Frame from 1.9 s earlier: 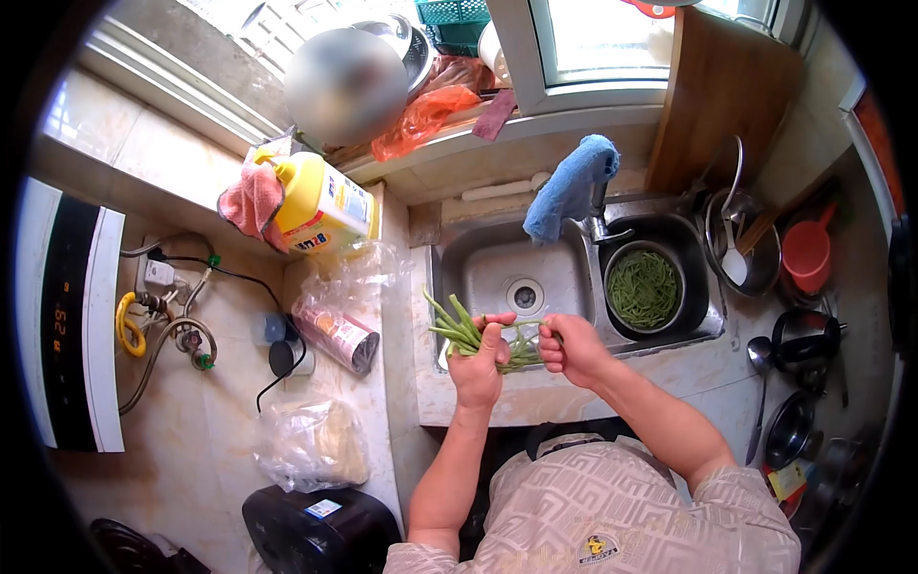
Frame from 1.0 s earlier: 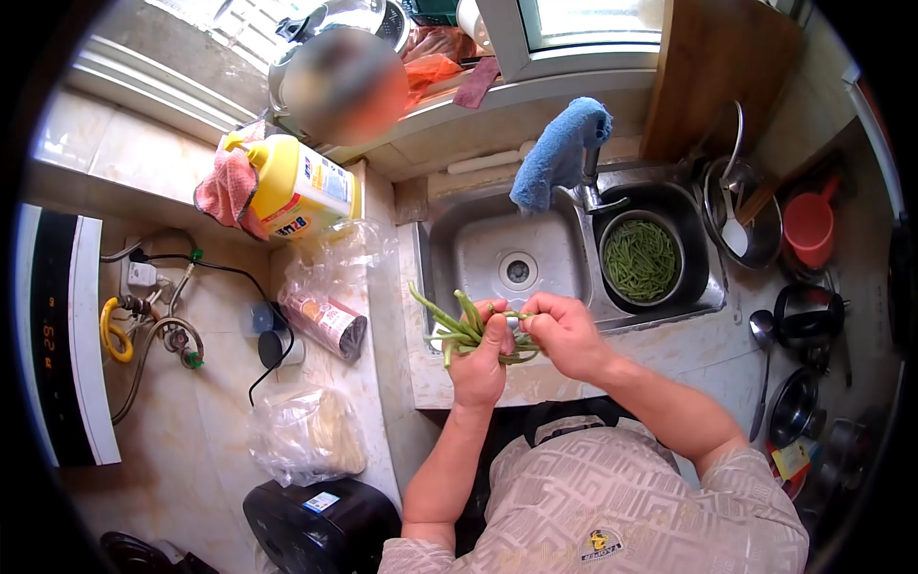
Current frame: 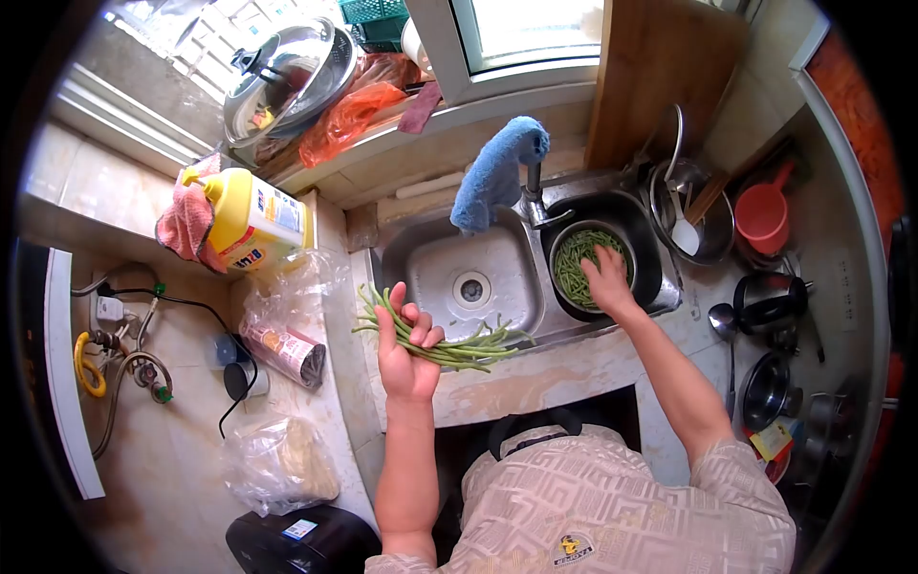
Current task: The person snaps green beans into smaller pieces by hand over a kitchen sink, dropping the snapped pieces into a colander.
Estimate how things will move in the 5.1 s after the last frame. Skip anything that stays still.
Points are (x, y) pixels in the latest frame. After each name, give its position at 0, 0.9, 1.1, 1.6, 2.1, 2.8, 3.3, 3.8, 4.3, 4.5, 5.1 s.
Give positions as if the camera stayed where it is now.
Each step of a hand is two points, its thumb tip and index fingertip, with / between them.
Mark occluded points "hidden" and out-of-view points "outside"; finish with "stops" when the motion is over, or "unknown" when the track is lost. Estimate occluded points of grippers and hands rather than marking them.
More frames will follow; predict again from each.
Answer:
bunch of long green beans: (427, 346) (390, 351) (408, 356) (403, 366) (383, 376) (367, 389) (358, 390) (334, 386) (380, 448) (386, 457) (347, 391)
left hand: (376, 309)/(399, 287) (294, 291)/(320, 267) (312, 296)/(341, 273) (287, 294)/(315, 268) (274, 314)/(289, 295) (254, 327)/(265, 307) (237, 333)/(244, 316) (217, 337)/(221, 321) (213, 413)/(219, 421) (211, 441)/(222, 451) (220, 353)/(229, 358)
right hand: (584, 263)/(585, 254) (531, 365)/(527, 376) (528, 371)/(528, 381) (509, 307)/(497, 318) (506, 396)/(504, 394) (524, 420)/(513, 421) (525, 410)/(520, 418) (533, 359)/(529, 362) (518, 378)/(494, 369) (532, 382)/(510, 377) (527, 390)/(509, 387)

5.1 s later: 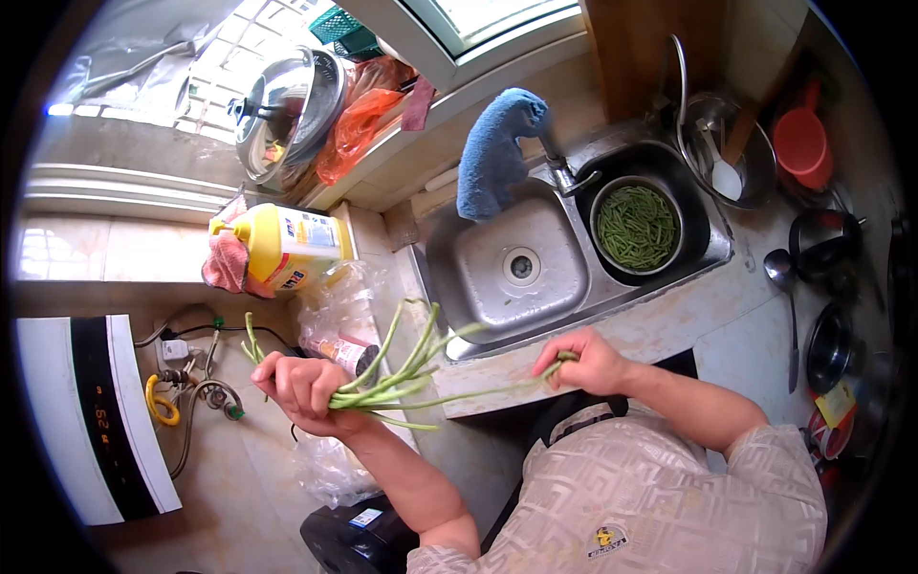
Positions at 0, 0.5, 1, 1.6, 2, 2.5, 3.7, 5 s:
bunch of long green beans: (364, 396) (386, 422) (397, 400) (429, 376) (448, 338) (449, 325) (486, 324) (483, 325)
left hand: (255, 377)/(259, 381) (259, 397)/(272, 409) (306, 362)/(329, 375) (339, 347)/(358, 343) (456, 314)/(473, 317) (454, 304)/(460, 297) (514, 313)/(515, 304) (448, 295)/(466, 271)
right hand: (556, 375)/(536, 374) (500, 351)/(484, 350) (542, 316)/(551, 328) (548, 352)/(553, 357) (565, 305)/(567, 316) (551, 320)/(554, 332) (528, 280)/(511, 301) (525, 338)/(533, 356)

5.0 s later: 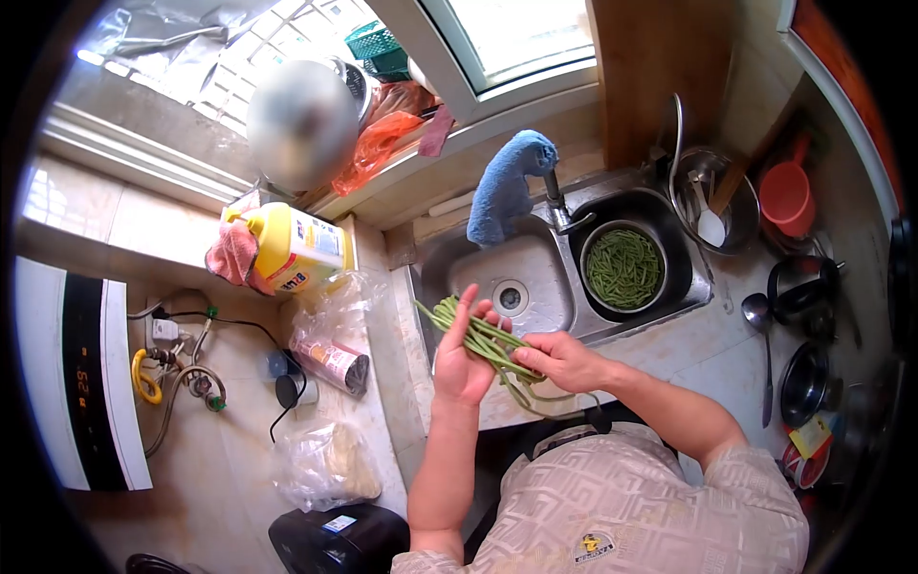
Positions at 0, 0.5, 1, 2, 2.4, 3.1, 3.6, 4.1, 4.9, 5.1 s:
bunch of long green beans: (482, 339) (452, 334) (416, 339) (417, 343) (452, 332) (469, 341) (454, 364) (473, 342) (443, 357) (463, 345)
left hand: (452, 308)/(471, 288) (450, 313)/(461, 308) (416, 316)/(425, 314) (427, 319)/(436, 320) (469, 314)/(474, 314) (494, 332)/(498, 327) (482, 341)/(484, 339) (504, 333)/(499, 322) (451, 331)/(456, 334) (484, 333)/(485, 340)
right hand: (519, 353)/(524, 371) (541, 344)/(537, 361) (575, 338)/(575, 348) (562, 310)/(559, 322) (526, 346)/(525, 360) (522, 349)/(526, 353) (539, 311)/(539, 326) (536, 320)/(521, 343) (559, 330)/(561, 341) (541, 332)/(536, 348)

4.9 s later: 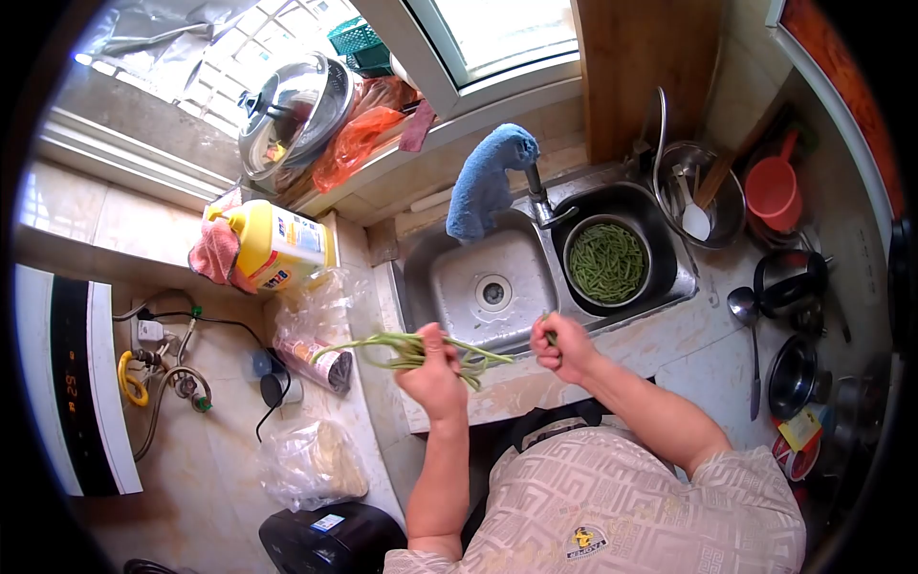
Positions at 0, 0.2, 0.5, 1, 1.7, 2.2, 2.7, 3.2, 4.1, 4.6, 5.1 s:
bunch of long green beans: (423, 353) (443, 340) (448, 343) (450, 353) (463, 350) (492, 364) (510, 386) (488, 365) (488, 399) (445, 383) (467, 379)
left hand: (430, 326)/(436, 329) (464, 328)/(465, 335) (469, 323)/(473, 329) (462, 335)/(470, 343) (497, 341)/(497, 339) (519, 370)/(528, 354) (527, 403)/(534, 382) (500, 372)/(506, 374) (493, 410)/(501, 399) (460, 374)/(473, 372) (483, 354)/(501, 361)
right hand: (541, 325)/(542, 335) (522, 327)/(517, 343) (511, 357)/(510, 364) (525, 312)/(518, 321) (531, 310)/(526, 318) (542, 263)/(537, 291) (578, 371)/(580, 382) (557, 334)/(557, 348) (539, 410)/(537, 409) (509, 317)/(516, 317) (515, 358)/(516, 351)

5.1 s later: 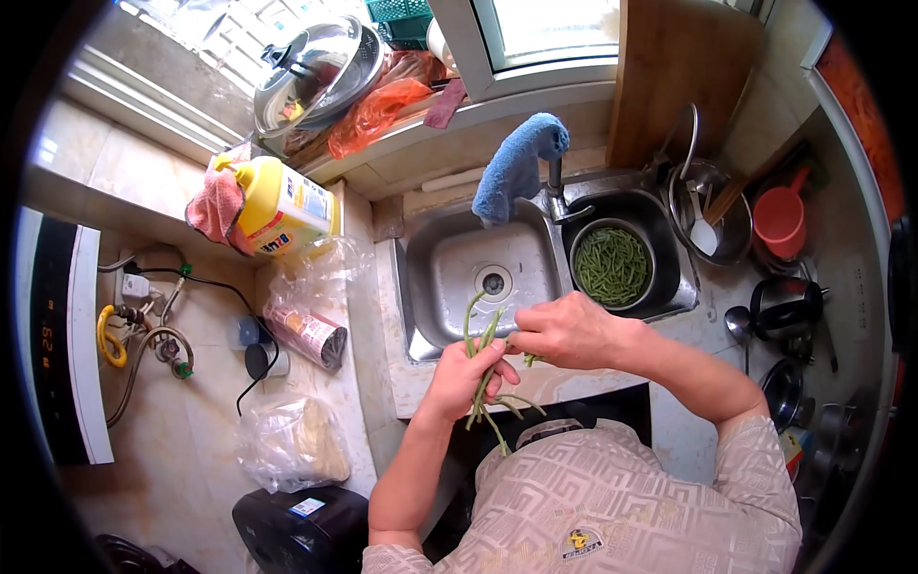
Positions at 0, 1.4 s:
bunch of long green beans: (482, 364) (468, 343)
left hand: (501, 340)/(517, 349) (496, 333)/(491, 329)
right hand: (535, 346)/(537, 339) (525, 328)/(522, 337)

